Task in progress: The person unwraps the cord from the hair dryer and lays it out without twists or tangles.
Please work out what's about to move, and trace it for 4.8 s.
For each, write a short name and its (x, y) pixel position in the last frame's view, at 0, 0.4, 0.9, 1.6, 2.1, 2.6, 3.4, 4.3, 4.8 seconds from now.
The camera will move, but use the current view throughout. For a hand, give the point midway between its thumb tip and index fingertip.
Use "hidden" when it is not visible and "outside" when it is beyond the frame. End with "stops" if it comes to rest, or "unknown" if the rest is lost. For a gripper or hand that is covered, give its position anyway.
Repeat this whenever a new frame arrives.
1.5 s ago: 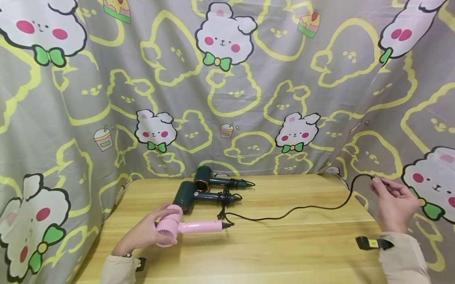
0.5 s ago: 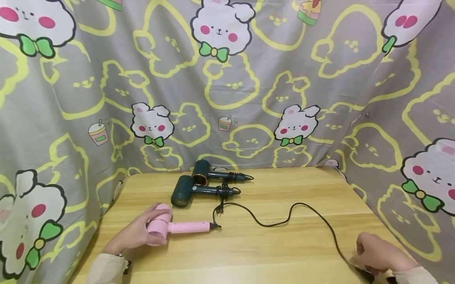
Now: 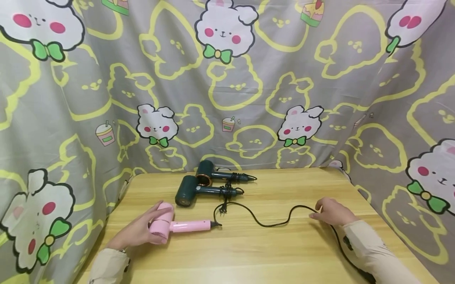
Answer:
pink hair dryer with black cord: (173, 226) (171, 225) (170, 220) (175, 218) (180, 218) stops
dark green hair dryer with black cord: (199, 190) (199, 190) (199, 190) (199, 190) (199, 190) (199, 190) (203, 190) (208, 185) (214, 183)
left hand: (168, 227) (167, 225) (165, 221) (170, 212) (172, 176) (176, 171) (188, 181) (190, 180) (193, 180)
right hand: (317, 217) (328, 218) (349, 219) (345, 215) (303, 181) (272, 175) (246, 188) (248, 181) (255, 176)

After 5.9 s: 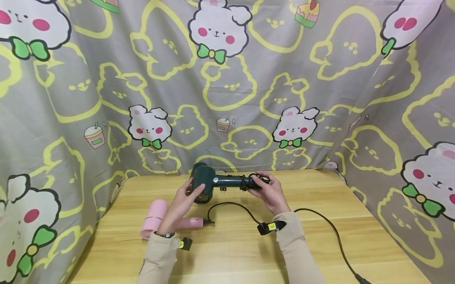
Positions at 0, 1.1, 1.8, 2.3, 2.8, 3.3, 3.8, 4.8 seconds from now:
dark green hair dryer with black cord: (215, 181) (204, 186) (200, 189) (199, 192) (199, 192) (198, 193) stops
left hand: (197, 182) (197, 189) (198, 197) (196, 201) stops
right hand: (256, 176) (247, 177) (243, 178) (246, 177) (241, 187) (242, 190) (256, 184) (262, 172)

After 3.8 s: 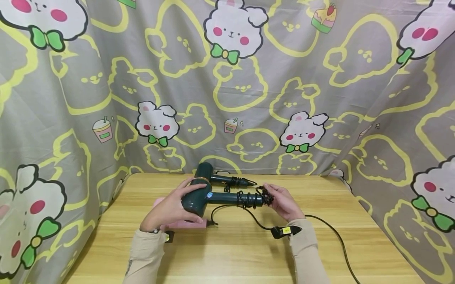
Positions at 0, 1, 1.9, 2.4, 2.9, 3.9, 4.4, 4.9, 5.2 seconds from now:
dark green hair dryer with black cord: (208, 197) (207, 197) (202, 193) (200, 192) (199, 191) (199, 192) stops
left hand: (204, 203) (203, 203) (197, 200) stops
right hand: (264, 187) (271, 175) (261, 186) (259, 199) (263, 208) (260, 216) (260, 211) (262, 200) (264, 195)

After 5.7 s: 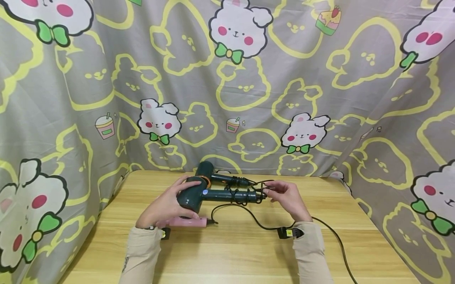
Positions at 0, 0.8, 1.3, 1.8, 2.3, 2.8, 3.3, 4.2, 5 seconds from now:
right hand: (266, 189) (268, 181) (268, 180) (262, 182) (254, 190) (247, 208) (252, 208) (265, 206) (267, 197)

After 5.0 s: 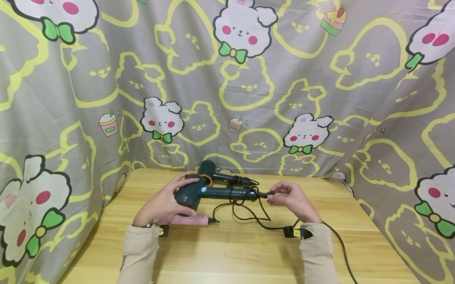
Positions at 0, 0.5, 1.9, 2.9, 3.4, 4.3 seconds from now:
dark green hair dryer with black cord: (203, 192) (205, 194) (208, 196) (200, 184) (199, 182) (205, 191)
left hand: (197, 197) (200, 198) (202, 201) (193, 191) (191, 190) (199, 196)
right hand: (270, 197) (270, 190) (241, 206) (236, 241) (245, 220) (264, 189)

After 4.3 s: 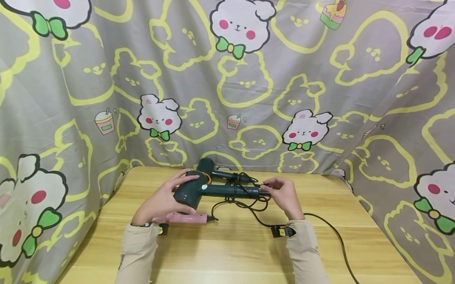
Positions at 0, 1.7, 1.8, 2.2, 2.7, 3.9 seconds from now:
dark green hair dryer with black cord: (203, 189) (203, 189) (202, 189) (200, 183) (194, 175) (194, 171)
left hand: (196, 195) (199, 195) (198, 194) (196, 189) (191, 182) (184, 179)
right hand: (263, 187) (286, 200) (290, 211) unknown

